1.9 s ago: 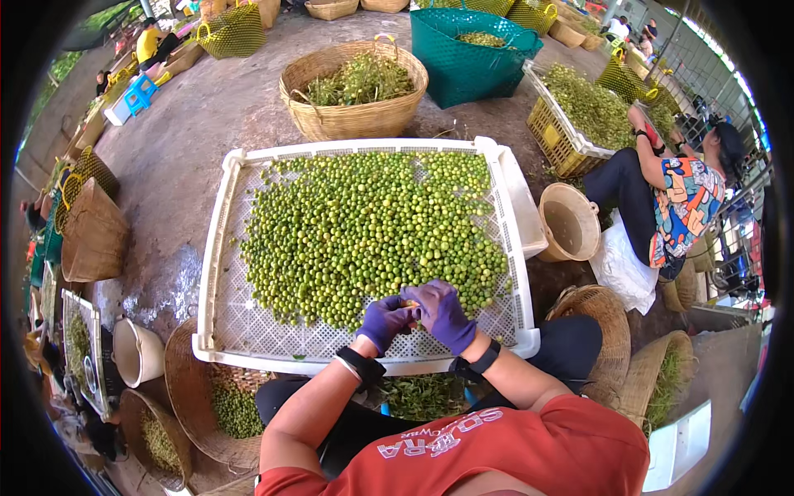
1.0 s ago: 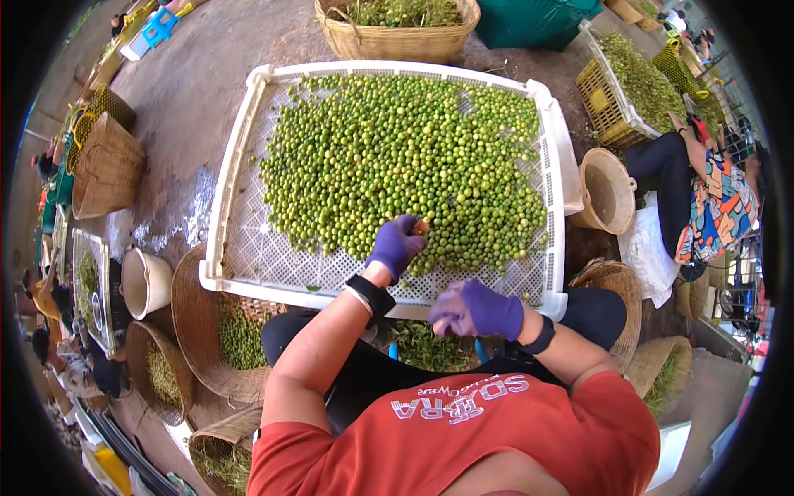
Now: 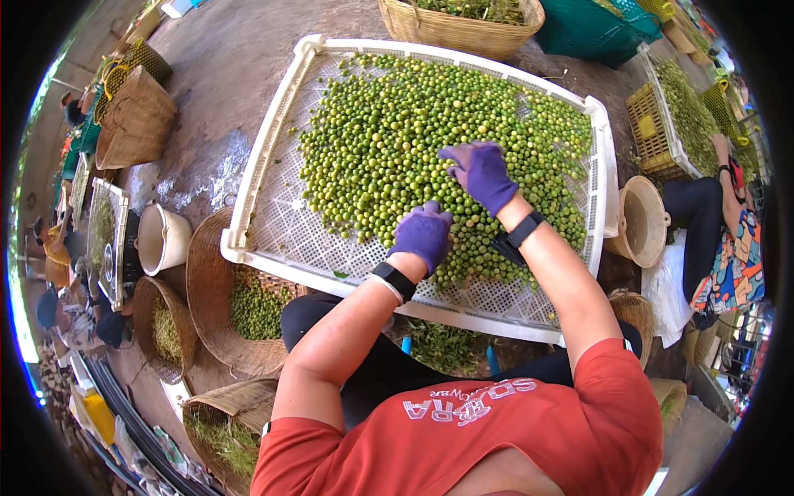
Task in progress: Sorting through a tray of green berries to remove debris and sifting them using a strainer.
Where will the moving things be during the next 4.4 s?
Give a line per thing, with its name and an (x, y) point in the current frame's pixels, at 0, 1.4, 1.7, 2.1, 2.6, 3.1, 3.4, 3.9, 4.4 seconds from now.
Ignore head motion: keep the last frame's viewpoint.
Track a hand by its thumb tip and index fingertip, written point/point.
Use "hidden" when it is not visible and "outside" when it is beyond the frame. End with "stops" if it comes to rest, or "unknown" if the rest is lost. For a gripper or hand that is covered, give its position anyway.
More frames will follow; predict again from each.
left hand: (445, 235)/(444, 226) (422, 200)/(420, 196) (358, 180)/(351, 170) (355, 177)/(351, 176) (493, 279)/(491, 261) (494, 288)/(498, 273) (492, 288)/(501, 274) (496, 285)/(502, 272) (453, 224)/(455, 215)
right hand: (449, 167)/(443, 155) (477, 241)/(466, 227) (496, 250)/(486, 236) (477, 319)/(467, 310) (494, 256)/(496, 239) (497, 268)/(497, 253) (501, 267)/(495, 249) (505, 279)/(499, 264) (503, 284)/(503, 275)

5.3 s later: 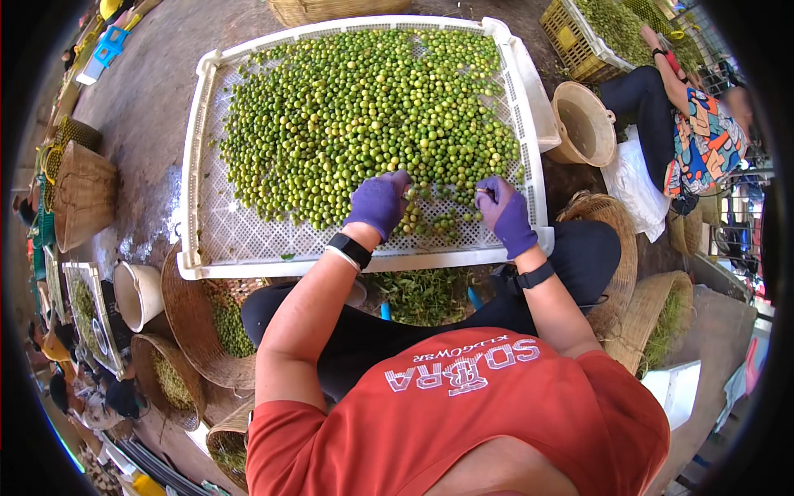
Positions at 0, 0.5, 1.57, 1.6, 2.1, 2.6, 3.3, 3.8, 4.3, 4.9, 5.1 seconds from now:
left hand: (404, 196)/(403, 189) (427, 272)/(437, 267) (374, 191)/(378, 180) (376, 194)/(380, 182) (380, 201)/(379, 184) (376, 181)/(371, 165) (410, 220)/(417, 191) (396, 224)/(405, 190) (394, 209)/(396, 207) stops
right hand: (479, 195)/(481, 185) (431, 174)/(426, 147) (416, 126)/(409, 120) (417, 123)/(410, 116) (371, 123)/(371, 116) (383, 134)/(379, 131) (455, 251)/(448, 247) (404, 76)/(409, 51) (428, 185)/(410, 165) (435, 109)/(429, 107) (395, 97)/(385, 89)

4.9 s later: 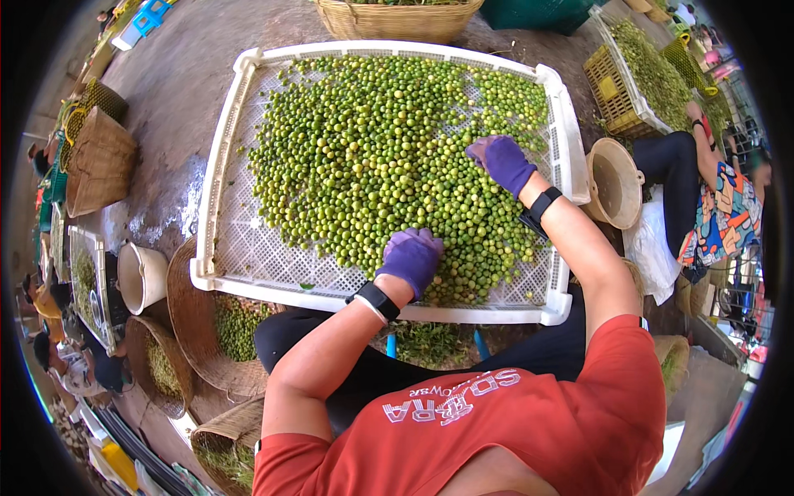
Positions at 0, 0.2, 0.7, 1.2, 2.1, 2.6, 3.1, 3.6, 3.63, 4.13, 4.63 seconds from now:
left hand: (423, 255)/(426, 250) (423, 256)/(424, 253) (414, 248)/(409, 239) (415, 256)/(412, 245) (440, 225)/(444, 226) (443, 247)/(443, 242) (436, 240)/(445, 227) (452, 249)/(456, 237) (449, 244)/(452, 232) (386, 215)/(376, 192) (445, 285)/(458, 256)
right hand: (476, 156)/(470, 152) (439, 138)/(431, 127) (428, 235)/(414, 217) (464, 156)/(466, 142) (444, 229)/(445, 202) (454, 243)/(450, 224) (456, 250)/(453, 229) (454, 267)/(457, 242) (452, 272)/(455, 248) (552, 229)/(562, 210) (510, 249)/(512, 234)

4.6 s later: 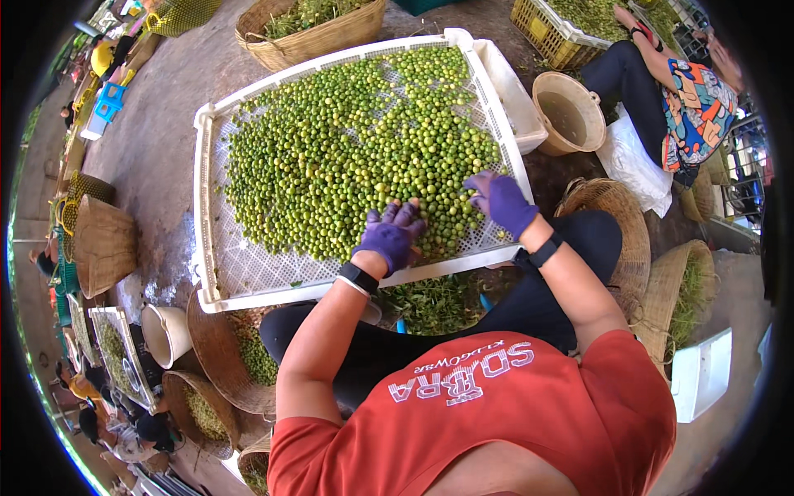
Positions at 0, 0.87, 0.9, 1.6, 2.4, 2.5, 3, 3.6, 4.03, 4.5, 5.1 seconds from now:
left hand: (418, 251)/(423, 221) (433, 226)/(431, 218) (431, 226)/(430, 219) (406, 234)/(411, 229) (376, 220)/(376, 215) (374, 219)/(374, 216) (382, 222)/(382, 212) (339, 192)/(332, 186) (196, 235)/(182, 244) (215, 269)/(207, 263) (218, 249)/(216, 245)
right hand: (471, 200)/(467, 186) (437, 214)/(431, 201) (436, 215)/(429, 203) (452, 140)/(446, 131) (412, 160)/(405, 160) (389, 181)/(387, 184) (377, 192)/(377, 189) (503, 106)/(503, 90) (495, 150)/(504, 140) (497, 134)/(506, 112) (525, 122)/(531, 107)

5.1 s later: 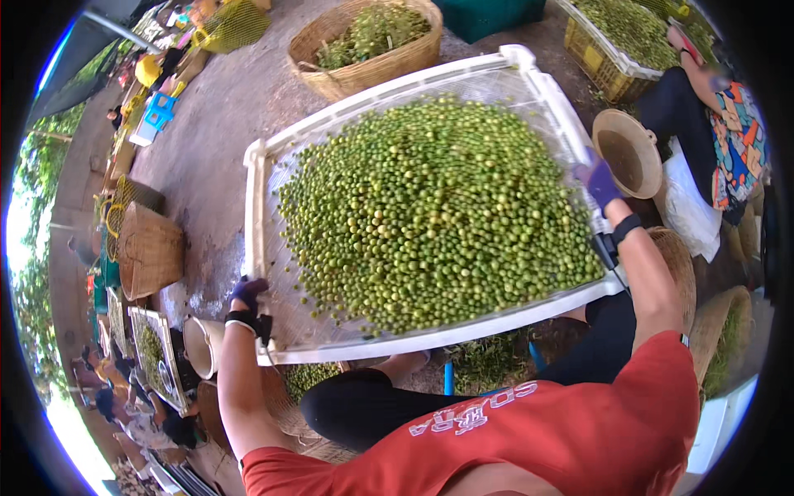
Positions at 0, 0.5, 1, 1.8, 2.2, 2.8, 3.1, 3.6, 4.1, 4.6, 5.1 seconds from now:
white perforated tray of green berries: (419, 208) (413, 227) (405, 226) stops
left hand: (260, 287)/(258, 282) (252, 309)/(246, 300) (196, 405)/(174, 372) (438, 281)/(444, 277) (435, 274)/(442, 268) (420, 275)/(430, 267) (410, 286)/(419, 276) (406, 300)/(416, 289) (422, 307)/(429, 291) (404, 276)/(409, 269) (311, 251)/(291, 248)
right hand: (577, 170)/(583, 152) (564, 200)/(569, 183) (461, 185)/(452, 164) (442, 167)/(437, 151) (379, 153)/(379, 148) (332, 141)/(325, 143) (292, 118)/(284, 115) (313, 131)/(305, 122) (339, 168)/(330, 164) (433, 231)/(424, 233) (557, 276)/(549, 264)

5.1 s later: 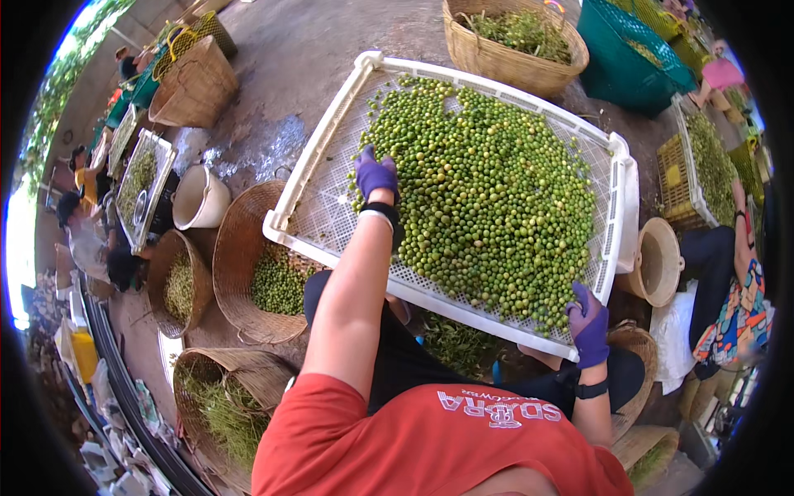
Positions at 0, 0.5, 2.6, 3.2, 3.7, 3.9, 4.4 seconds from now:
left hand: (382, 161)/(365, 148) (375, 147)/(373, 149) (500, 283)/(488, 278) (471, 352)/(471, 346) (465, 282)/(468, 273) (462, 275)/(456, 273) (453, 283)/(453, 276)
right hand: (574, 302)/(572, 289) (584, 304)/(585, 298) (532, 261)/(529, 254) (545, 259)/(543, 248) (518, 319)/(511, 313) (525, 339)/(528, 331) (579, 405)/(587, 399)

